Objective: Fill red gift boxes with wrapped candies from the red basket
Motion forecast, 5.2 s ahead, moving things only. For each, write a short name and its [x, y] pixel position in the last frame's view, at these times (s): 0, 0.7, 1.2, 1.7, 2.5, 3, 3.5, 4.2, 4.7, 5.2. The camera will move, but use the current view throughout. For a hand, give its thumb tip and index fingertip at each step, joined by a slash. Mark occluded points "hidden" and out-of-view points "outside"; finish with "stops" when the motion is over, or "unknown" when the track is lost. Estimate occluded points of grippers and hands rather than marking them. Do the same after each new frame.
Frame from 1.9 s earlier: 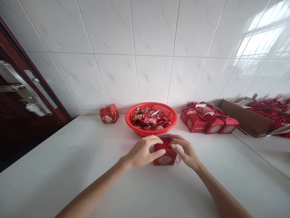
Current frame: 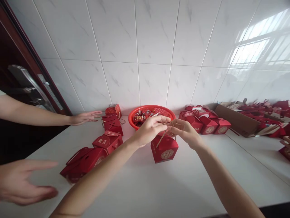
red gift box with rope handles: [164, 148] [173, 154] [179, 153] [230, 146] [228, 133] stops
red gift box with rope handles: [83, 165] [83, 165] [83, 165] [83, 165] [83, 165] [83, 165] [100, 176] [164, 150] [162, 152] [157, 150]
left hand: [168, 126]/[173, 122] [172, 153]/[167, 128] [176, 154]/[176, 140] [174, 207]/[181, 209] [175, 205]/[178, 207] [116, 136]/[116, 128] [106, 170]/[102, 155] [163, 147]/[160, 138] [151, 141]/[156, 141] [158, 159]/[156, 148]
right hand: [167, 126]/[171, 129] [173, 134]/[174, 131] [187, 140]/[185, 144] [240, 127]/[237, 126] [230, 118]/[233, 119] [224, 114]/[227, 110] [181, 128]/[183, 124] [162, 150]/[163, 136] [163, 151]/[162, 138] [161, 149]/[162, 140]

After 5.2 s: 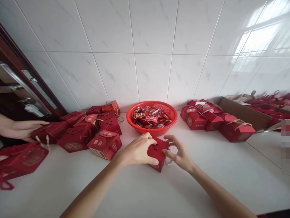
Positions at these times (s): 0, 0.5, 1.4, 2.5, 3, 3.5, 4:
red gift box with rope handles: [158, 154] [160, 155] [163, 158] [165, 156] [168, 158] [164, 157] [160, 158]
left hand: [159, 161]/[158, 148] [163, 161]/[162, 145] [160, 163]/[165, 137] [161, 160]/[163, 149] [168, 169]/[171, 167] [162, 161]/[163, 134] [155, 157]/[154, 134]
right hand: [163, 150]/[163, 139] [165, 147]/[164, 142] [174, 138]/[171, 134] [175, 142]/[169, 146] [177, 145]/[182, 156] [173, 152]/[177, 155] [171, 170]/[162, 144]

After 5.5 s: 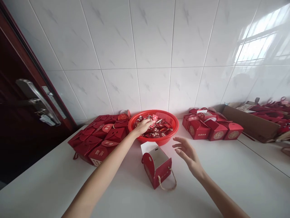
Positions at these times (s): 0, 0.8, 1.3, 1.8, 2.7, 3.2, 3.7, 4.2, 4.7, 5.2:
bunch of red wrapped candies: [154, 119] [180, 144] [179, 146] [179, 147] [179, 150] [178, 150] [178, 151] [177, 150] [178, 149] [180, 148]
left hand: [156, 121]/[156, 125] [155, 118]/[155, 122] [155, 119]/[157, 118] [148, 118]/[149, 112] [150, 127]/[150, 124] unknown
right hand: [177, 148]/[174, 140] [181, 142]/[175, 144] [180, 143]/[175, 145] [179, 144]/[174, 144] [177, 145]/[173, 146] [177, 145]/[173, 146] [177, 146]/[173, 143] [176, 146]/[172, 145] [177, 145]/[173, 144] [178, 144]/[174, 143]

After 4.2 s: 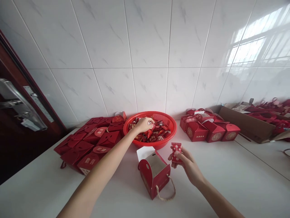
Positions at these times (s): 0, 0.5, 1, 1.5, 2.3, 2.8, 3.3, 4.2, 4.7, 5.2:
bunch of red wrapped candies: [176, 154] [177, 154] [179, 153] [177, 153] [179, 152] [178, 150] [181, 151] stops
left hand: [152, 125]/[155, 124] [159, 136]/[158, 134] [156, 125]/[158, 128] [159, 130]/[162, 128] [161, 123]/[156, 125] [177, 145]/[179, 151] [154, 127]/[151, 127] [160, 122]/[161, 121] [173, 151]/[178, 151] [134, 128]/[139, 128]
right hand: [175, 151]/[170, 149] [176, 150]/[171, 149] [177, 148]/[173, 147] [176, 149]/[172, 148] [178, 150]/[173, 146] [178, 147]/[174, 149] [176, 151]/[174, 150] [177, 150]/[173, 149] [180, 145]/[176, 147] [180, 146]/[177, 150]

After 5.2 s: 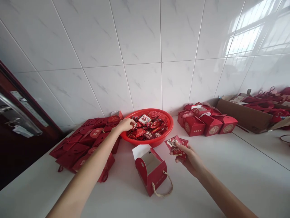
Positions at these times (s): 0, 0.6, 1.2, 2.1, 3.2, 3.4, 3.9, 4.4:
bunch of red wrapped candies: [177, 147] [176, 148] [175, 148] [175, 148] [144, 136] [141, 145] [140, 149] [148, 152]
left hand: [130, 127]/[136, 126] [136, 125]/[135, 123] [134, 129]/[137, 125] [142, 123]/[142, 125] [145, 147]/[142, 156] [147, 155]/[146, 160] [139, 170]/[146, 166] [139, 170]/[147, 157]
right hand: [175, 142]/[173, 146] [174, 144]/[172, 148] [173, 145]/[172, 149] [173, 145]/[172, 150] [149, 135]/[149, 131] [147, 147]/[144, 140] [145, 154]/[142, 148] [149, 159]/[150, 156]

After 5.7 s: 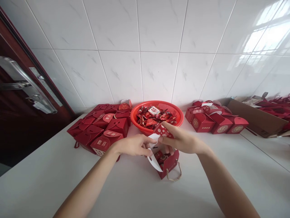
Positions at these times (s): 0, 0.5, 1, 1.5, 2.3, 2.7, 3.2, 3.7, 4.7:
red gift box with rope handles: [165, 160] [165, 160] [166, 161] [169, 169] [173, 162] [173, 161] [172, 157] [172, 155] [171, 155]
bunch of red wrapped candies: [163, 133] [160, 141] [166, 163] [166, 163] hidden hidden hidden hidden hidden
left hand: [152, 155]/[157, 150] [152, 156]/[156, 152] [154, 157]/[159, 146] [159, 163]/[164, 156] [169, 159]/[171, 163] [172, 159]/[174, 152] [174, 155]/[175, 142] [173, 154]/[171, 144] [170, 150]/[170, 145]
right hand: [159, 140]/[163, 137] [163, 146]/[159, 146] [167, 142]/[162, 135] [175, 157]/[171, 159] [180, 151]/[177, 142] [180, 150]/[168, 138] [181, 148]/[173, 144] [183, 143]/[180, 140] [185, 144]/[182, 140]

